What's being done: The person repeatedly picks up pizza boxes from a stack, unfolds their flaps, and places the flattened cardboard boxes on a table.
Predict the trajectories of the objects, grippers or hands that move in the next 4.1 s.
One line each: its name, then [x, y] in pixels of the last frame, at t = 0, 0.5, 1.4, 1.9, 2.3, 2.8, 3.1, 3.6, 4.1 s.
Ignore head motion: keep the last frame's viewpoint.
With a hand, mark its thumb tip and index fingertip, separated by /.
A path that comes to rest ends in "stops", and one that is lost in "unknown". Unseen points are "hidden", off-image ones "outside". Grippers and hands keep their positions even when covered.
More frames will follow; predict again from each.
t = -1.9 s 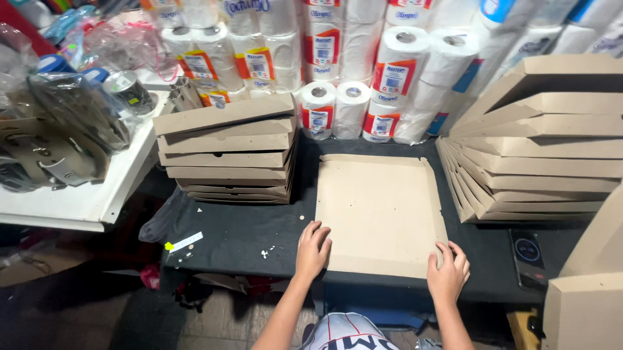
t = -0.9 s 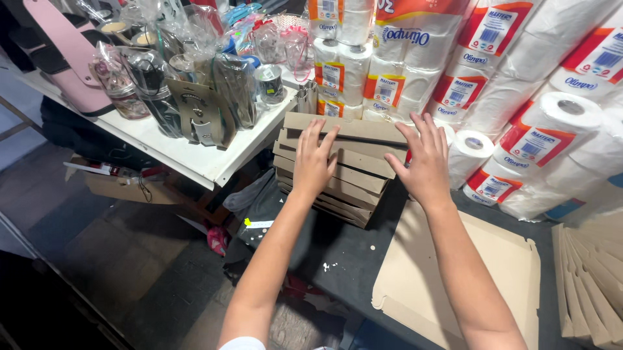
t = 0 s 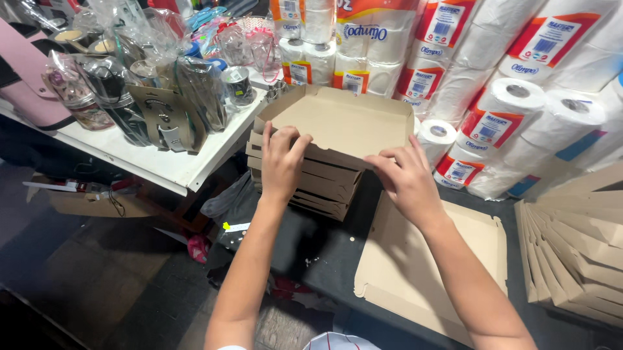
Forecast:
brown cardboard pizza box: [339, 124] [416, 187] [420, 255] [418, 258] [415, 257] [437, 270] [443, 279] [439, 269] [437, 269]
left hand: [301, 144]/[306, 138] [371, 223]/[384, 235] [402, 309]/[402, 306] [452, 340]/[447, 340] [450, 338]/[442, 336] [418, 328]/[415, 324] [354, 303]/[382, 317] [392, 319]/[405, 332] [409, 326]/[414, 329]
right hand: [375, 167]/[368, 158] [448, 264]/[449, 262] [446, 335]/[445, 333] [466, 341]/[472, 333] [460, 340]/[468, 333] outside/[504, 342] [531, 347]/[532, 337] [491, 322]/[523, 319] [446, 344]/[465, 321]

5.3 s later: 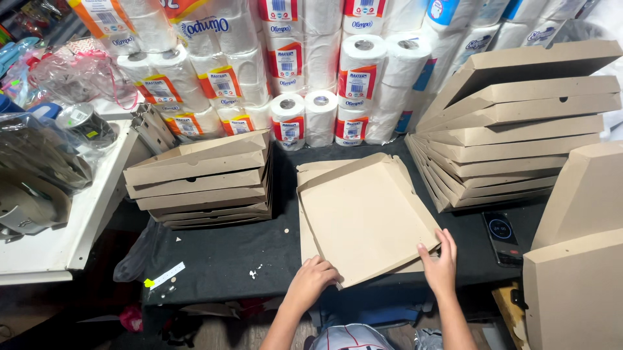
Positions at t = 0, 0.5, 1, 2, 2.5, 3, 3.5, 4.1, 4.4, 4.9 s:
brown cardboard pizza box: [368, 222] [369, 222] [370, 227] [365, 219] [367, 222] [367, 222] [369, 220] [384, 241] [371, 237] [367, 221]
left hand: [340, 284]/[340, 281] [346, 281]/[350, 281] [320, 268]/[334, 265] [339, 285]/[341, 283] [337, 280]/[342, 281] [330, 280]/[343, 282] [342, 296]/[340, 267] [326, 248]/[323, 244] [306, 229]/[298, 227] [318, 221]/[311, 210]
right hand: [421, 246]/[435, 230] [386, 276]/[381, 272] [377, 291]/[375, 300] [383, 275]/[382, 264] [375, 283]/[373, 285] [372, 280]/[368, 281] [381, 274]/[378, 276] [421, 284]/[448, 275] [453, 277]/[522, 262] [424, 266]/[447, 236]

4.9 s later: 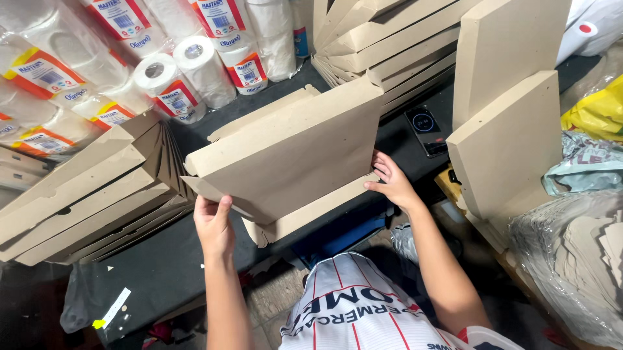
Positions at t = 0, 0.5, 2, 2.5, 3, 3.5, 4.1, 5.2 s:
brown cardboard pizza box: [297, 165] [286, 159] [289, 166] [285, 157] stops
brown cardboard pizza box: [511, 144] [511, 144] [511, 144] [511, 144] [511, 144] [511, 151] [538, 141] [319, 198]
left hand: [231, 193]/[219, 185] [262, 221]/[255, 211] [256, 214]/[235, 222] [319, 202]/[309, 196] [443, 182]/[430, 171] [488, 143]/[471, 119] [489, 143]/[490, 125] [292, 284]/[284, 283]
right hand: [361, 188]/[374, 149] [359, 182]/[365, 165] [349, 168]/[356, 156] [402, 196]/[410, 186] [489, 220]/[499, 217] [506, 214]/[506, 218] [512, 212]/[516, 207] [384, 161]/[362, 157]

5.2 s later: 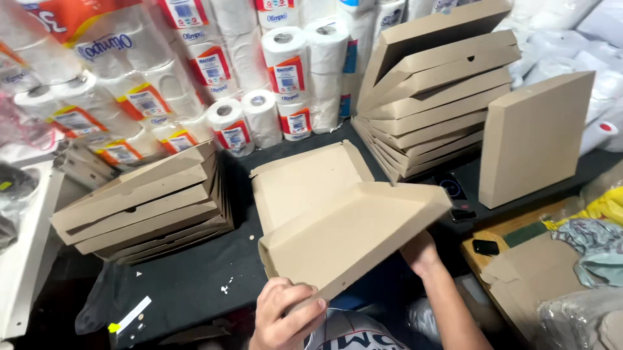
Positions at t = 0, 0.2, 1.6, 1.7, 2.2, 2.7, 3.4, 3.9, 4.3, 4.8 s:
brown cardboard pizza box: [350, 238] [313, 235] [303, 211] [303, 212] [304, 211] [308, 212] [315, 213] [324, 216] [326, 214] [320, 215]
left hand: [327, 304]/[322, 300] [322, 289]/[324, 289] [352, 252]/[350, 255] [353, 251]/[351, 254] [354, 252]/[354, 250] [360, 254]/[358, 255] [356, 263]/[348, 257] [273, 296]/[289, 284] [311, 290]/[315, 290] [334, 282]/[332, 285]
right hand: [415, 215]/[394, 209] [395, 215]/[369, 207] [361, 246]/[364, 228] [362, 246]/[364, 229] [362, 244]/[365, 225] [368, 245]/[370, 228] [385, 241]/[381, 229] [403, 225]/[393, 224] [381, 233]/[384, 225] [347, 264]/[362, 242]

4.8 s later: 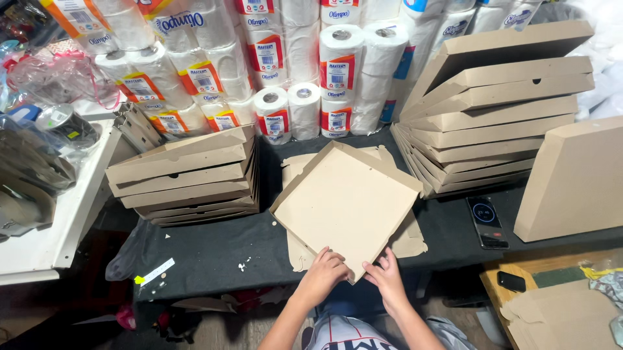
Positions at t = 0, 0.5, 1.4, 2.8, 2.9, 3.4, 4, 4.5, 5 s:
brown cardboard pizza box: [347, 210] [354, 213] [364, 217] [357, 221] stops
left hand: [349, 277]/[347, 279] [339, 271]/[336, 264] [322, 284]/[327, 280] [313, 269]/[319, 267] [298, 270]/[310, 269] [309, 276]/[309, 278] [315, 269]/[312, 274] [312, 276]/[313, 277] [307, 278]/[306, 284]
right hand: [365, 262]/[383, 245] [394, 255]/[391, 240] [448, 233]/[424, 218] [418, 244]/[416, 231] [421, 240]/[416, 228] [425, 218]/[414, 221] [417, 244]/[427, 229] [424, 247]/[422, 236] [424, 245]/[424, 231]

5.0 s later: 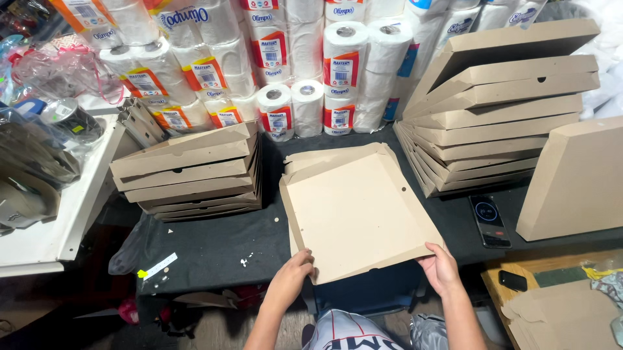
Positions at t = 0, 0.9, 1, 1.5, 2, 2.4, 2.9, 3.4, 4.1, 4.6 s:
brown cardboard pizza box: [359, 216] [358, 222] [358, 222] [358, 222] [358, 225] [362, 224] [374, 219] [373, 226] [362, 243] [367, 181]
left hand: [310, 276]/[309, 281] [321, 279]/[318, 285] [320, 283]/[319, 284] [323, 279]/[319, 277] [318, 289]/[318, 292] [316, 277]/[314, 285] [313, 276]/[316, 280] [279, 240]/[279, 240] [290, 241]/[284, 232] [285, 221]/[281, 218]
right hand: [426, 244]/[427, 230] [430, 243]/[424, 233] [430, 243]/[423, 234] [431, 241]/[421, 234] [437, 237]/[425, 230] [441, 238]/[440, 218] [470, 237]/[465, 215] [453, 236]/[463, 212] [407, 202]/[406, 210] [425, 212]/[429, 208]

